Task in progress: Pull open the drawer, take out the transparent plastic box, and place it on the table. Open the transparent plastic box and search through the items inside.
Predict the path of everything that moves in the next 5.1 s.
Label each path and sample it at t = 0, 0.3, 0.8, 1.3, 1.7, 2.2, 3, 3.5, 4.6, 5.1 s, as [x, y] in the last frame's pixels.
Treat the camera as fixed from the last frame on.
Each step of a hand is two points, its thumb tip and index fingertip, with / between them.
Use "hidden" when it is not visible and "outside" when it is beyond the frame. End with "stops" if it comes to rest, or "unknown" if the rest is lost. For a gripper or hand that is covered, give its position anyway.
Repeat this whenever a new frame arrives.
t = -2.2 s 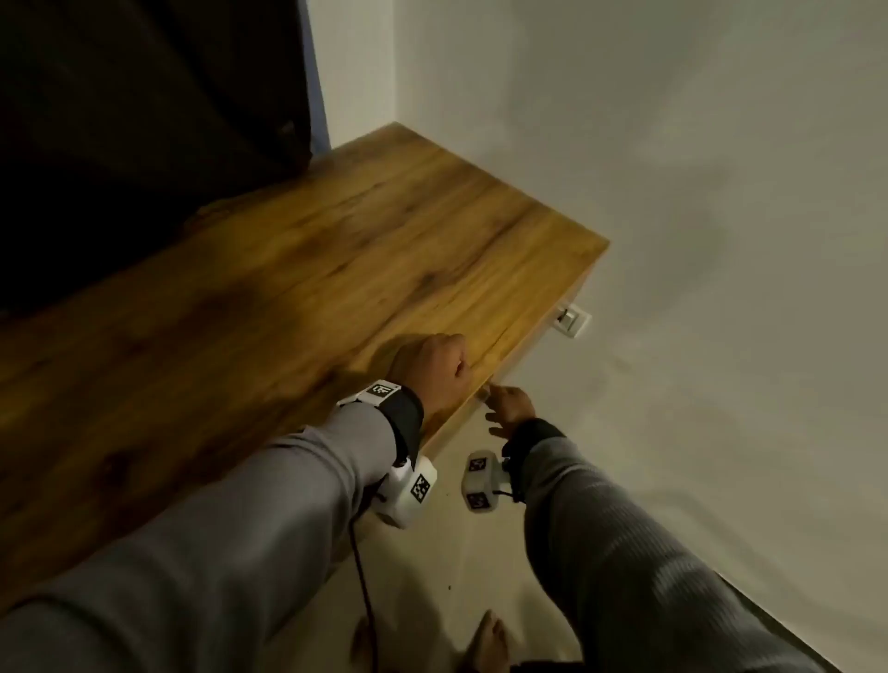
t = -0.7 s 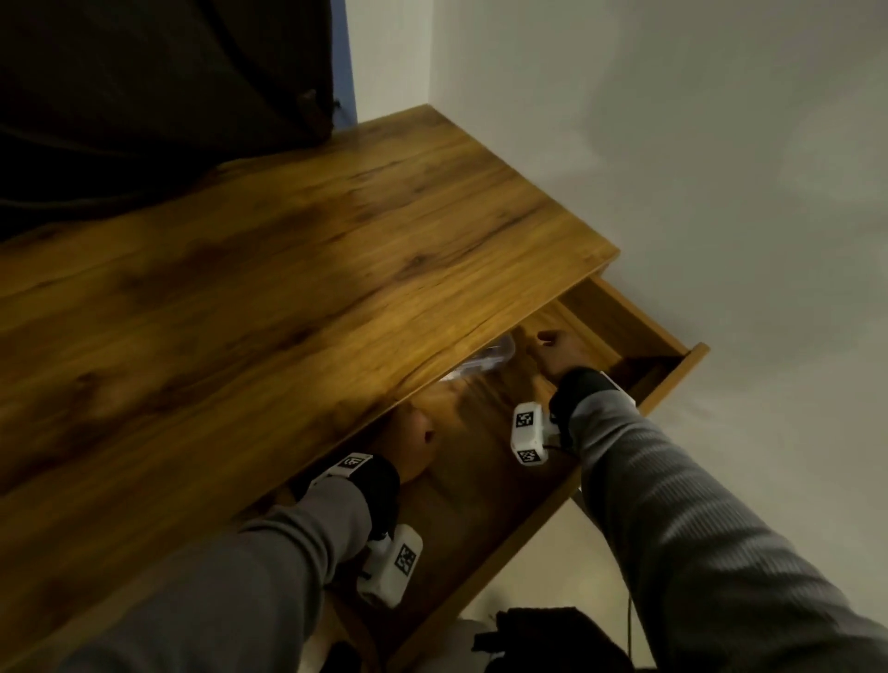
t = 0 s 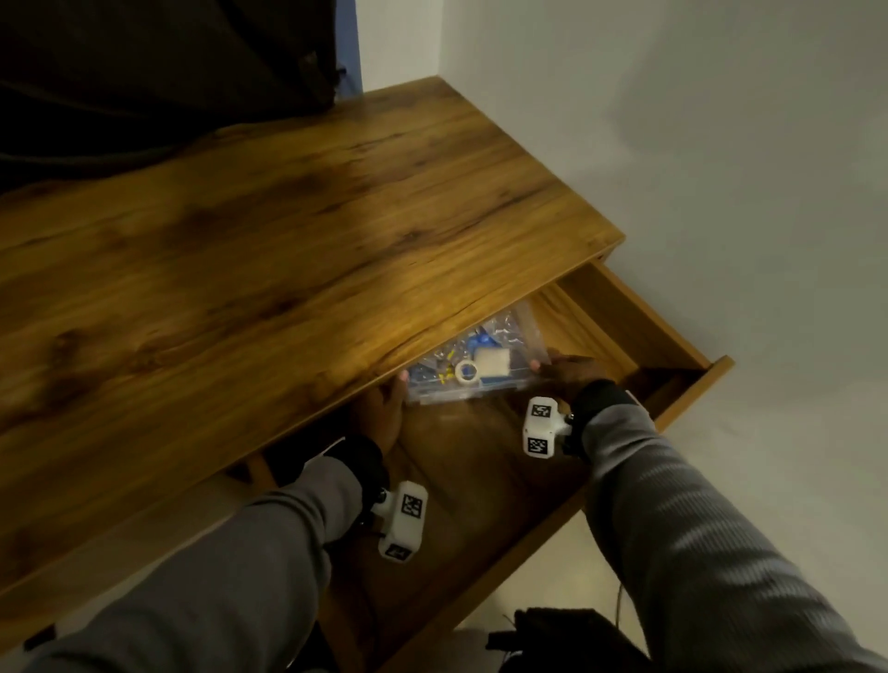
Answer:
wooden drawer: [499, 472] [499, 472] [499, 472] [499, 472] [499, 472] [477, 392] hidden hidden hidden hidden
transparent plastic box with hinged lid: [472, 361] [498, 396] [521, 383] [406, 231] [403, 228] [403, 228] [403, 214] [407, 164] [398, 166] [393, 170]
left hand: [407, 368]/[390, 371] [458, 429]/[452, 445] [481, 437]/[466, 459] [359, 259]/[359, 280] [475, 405]/[442, 409] [474, 493]/[469, 463] [427, 292]/[412, 251] [378, 215]/[395, 163] [332, 186]/[340, 157] [358, 207]/[338, 134]
right hand: [530, 366]/[538, 361] [575, 395]/[581, 385] [601, 354]/[596, 347] [484, 220]/[491, 203] [513, 340]/[505, 338] [531, 453]/[549, 442] [466, 272]/[463, 256] [434, 220]/[446, 191] [330, 206]/[338, 190] [361, 217]/[356, 174]

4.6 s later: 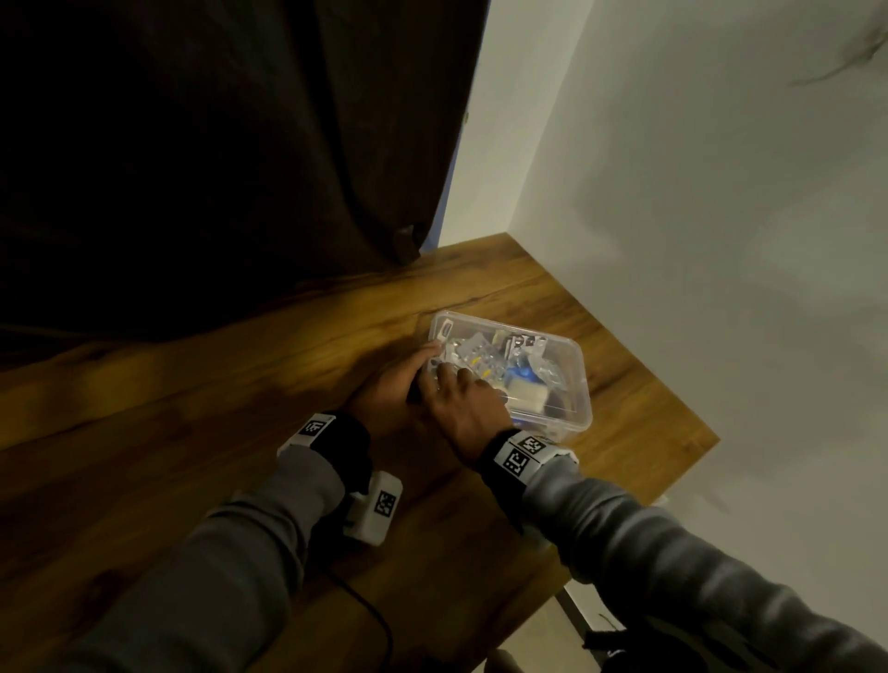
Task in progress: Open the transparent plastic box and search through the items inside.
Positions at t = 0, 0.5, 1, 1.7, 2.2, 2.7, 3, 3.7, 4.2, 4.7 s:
transparent plastic box with hinged lid: [508, 375] [503, 379] [504, 377] [507, 387] [508, 406] stops
silver blister pack with a few yellow pills: hidden hidden [484, 370] [484, 370] [475, 391] [484, 392] [480, 377] [547, 391] hidden hidden
left hand: [437, 393]/[438, 348] [463, 418]/[442, 329] [468, 406]/[438, 323] [436, 384]/[434, 338] [450, 384]/[440, 347] [474, 397]/[457, 357] [467, 398]/[453, 355] [459, 386]/[452, 354] [437, 377]/[443, 347] [430, 376]/[440, 346]
right hand: [431, 412]/[435, 388] [465, 429]/[459, 374] [558, 295]/[552, 284] [595, 311]/[595, 311] [483, 432]/[489, 391] [485, 416]/[481, 384] [501, 381]/[495, 379] [568, 406]/[564, 400] [477, 419]/[463, 385] [477, 410]/[462, 389]

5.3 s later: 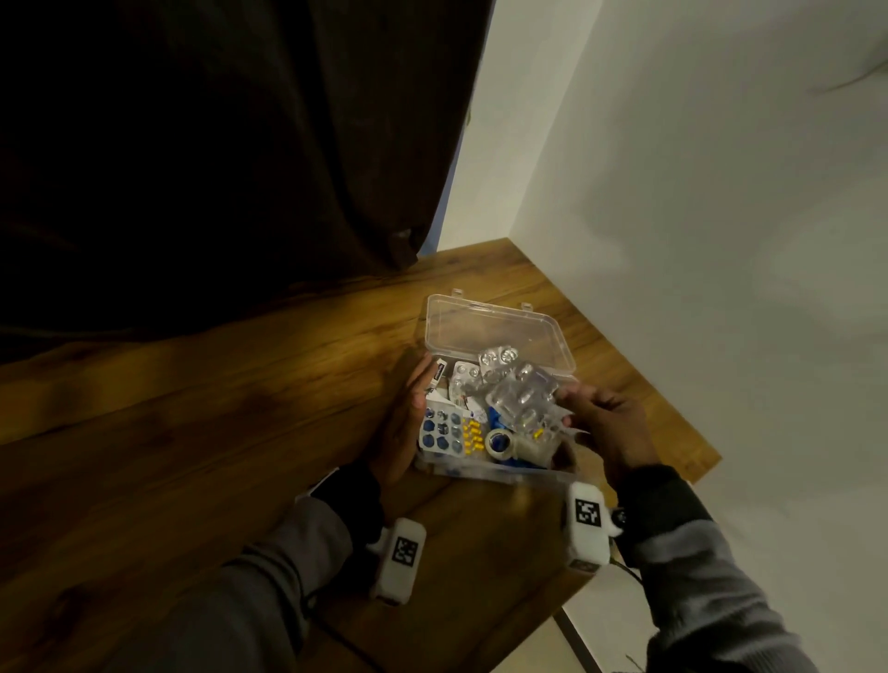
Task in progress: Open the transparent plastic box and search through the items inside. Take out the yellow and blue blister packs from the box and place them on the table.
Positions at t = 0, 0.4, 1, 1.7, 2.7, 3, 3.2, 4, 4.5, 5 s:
full yellow blister pack: [473, 437] [473, 437] [481, 405] [491, 370] [355, 416] [346, 420] stops
blue blister pack with silver back: [443, 430] [443, 430] [441, 424] [448, 434] [448, 434] [448, 434] [448, 434] [448, 434] [445, 422] [503, 391]
silver blister pack with a few yellow pills: [530, 413] hidden hidden hidden [525, 414] [524, 405] [522, 407] [472, 393] hidden hidden
silver blister pack with round pills: [499, 366] [457, 386] stops
left hand: [421, 389]/[433, 359] [429, 396]/[435, 370] [444, 401]/[437, 364] [449, 406]/[437, 362] [356, 397]/[328, 390] [435, 413]/[425, 396] [432, 421]/[431, 401] [430, 416]/[430, 379] stops
right hand: [559, 396]/[558, 397] [512, 406]/[509, 401] [472, 434]/[467, 410] [506, 349]/[501, 349] [538, 403]/[544, 395] [518, 425]/[538, 391] [519, 425]/[535, 387] [495, 387]/[506, 367] [425, 440]/[457, 422] [521, 391]/[512, 401]

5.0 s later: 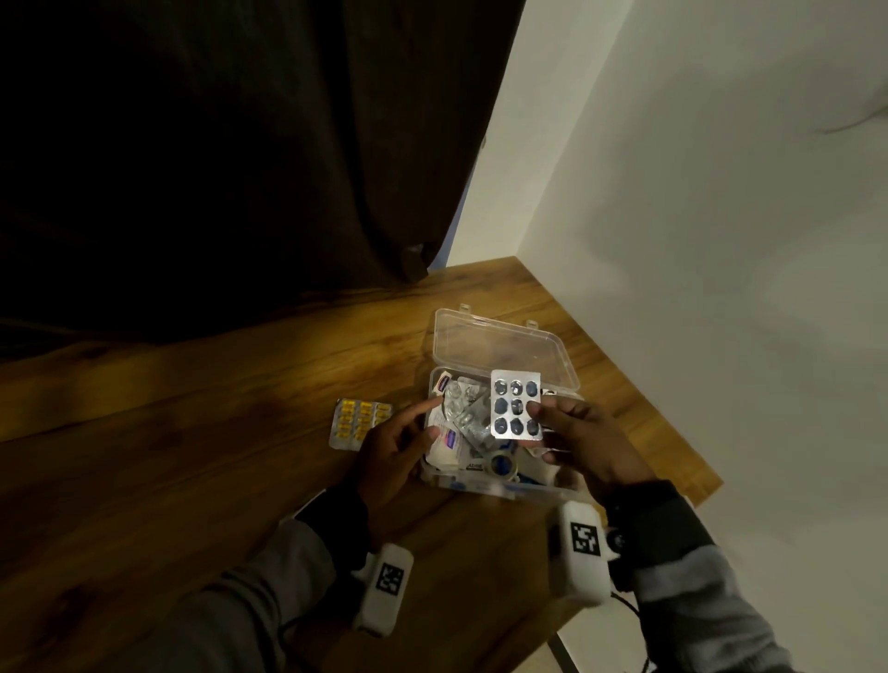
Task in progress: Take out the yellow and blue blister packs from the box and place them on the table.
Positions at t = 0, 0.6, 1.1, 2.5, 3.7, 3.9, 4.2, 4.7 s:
blue blister pack: hidden hidden hidden [502, 440] [369, 393] [361, 411] stops
blue blister pack with silver back: [516, 405] [466, 450] stops
silver blister pack with a few yellow pills: hidden [534, 434] [546, 425] [473, 424] stops
left hand: [434, 425]/[440, 395] [437, 428]/[449, 407] [432, 427]/[441, 416] [429, 431]/[442, 411] [440, 462]/[442, 442] [437, 465]/[439, 454] [439, 462]/[443, 437] [442, 462]/[417, 420]
right hand: [530, 407]/[520, 416] [540, 410]/[529, 405] [569, 425]/[572, 422] [522, 449]/[510, 426] [396, 367]/[386, 360] [440, 349]/[421, 345] [562, 361]/[580, 354] [611, 388]/[602, 369]

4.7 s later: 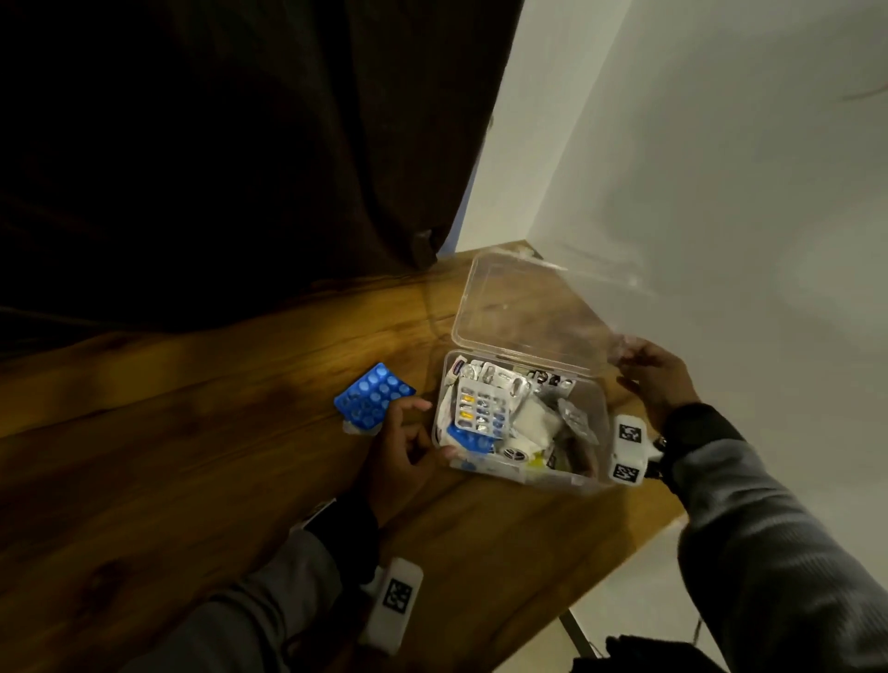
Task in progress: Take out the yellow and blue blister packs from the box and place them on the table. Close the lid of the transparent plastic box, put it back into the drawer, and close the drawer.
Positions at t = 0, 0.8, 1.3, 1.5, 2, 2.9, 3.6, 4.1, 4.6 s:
transparent plastic box with hinged lid: [523, 416] [531, 422] [530, 421] [532, 426] [540, 449] [530, 433] outside outside outside
left hand: [452, 446]/[427, 405] [473, 453]/[466, 412] [479, 463]/[464, 419] [470, 467]/[449, 405] [468, 645]/[462, 646] [454, 417]/[447, 428] outside outside outside
right hand: [622, 372]/[613, 353] [566, 494]/[563, 432] [568, 479]/[571, 430] [572, 487]/[609, 423] [548, 586]/[493, 597] [615, 458]/[618, 462] outside outside outside

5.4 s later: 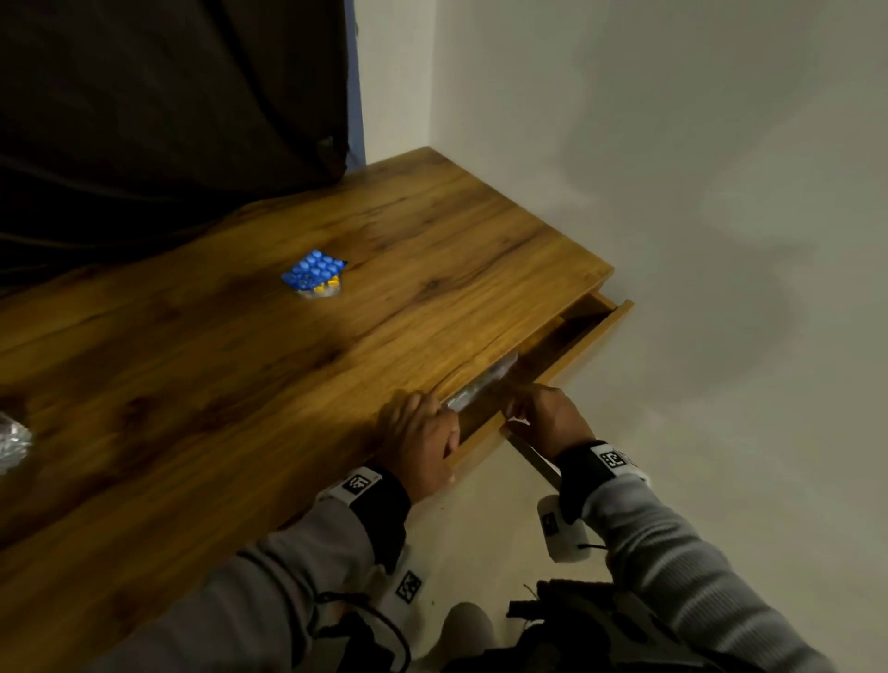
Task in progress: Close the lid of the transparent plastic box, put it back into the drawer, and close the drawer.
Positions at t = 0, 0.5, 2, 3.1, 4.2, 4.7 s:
wooden drawer: [520, 389] [452, 403] hidden hidden hidden hidden
full yellow blister pack: [322, 287] [322, 287] [364, 263] [410, 227] [361, 233] [361, 233]
blue blister pack: [314, 271] [314, 271] [436, 234] [435, 209] hidden [361, 203]
clear drinking glass: [13, 443] [13, 443] hidden hidden outside [149, 324]
left hand: [446, 468]/[447, 446] [430, 415]/[406, 397] [382, 278]/[353, 255] [421, 242]/[390, 222] outside [125, 338]/[104, 313]
right hand: [506, 428]/[507, 420] [474, 367]/[467, 367] [433, 218]/[436, 207] [439, 221]/[438, 207] outside [142, 356]/[132, 308]

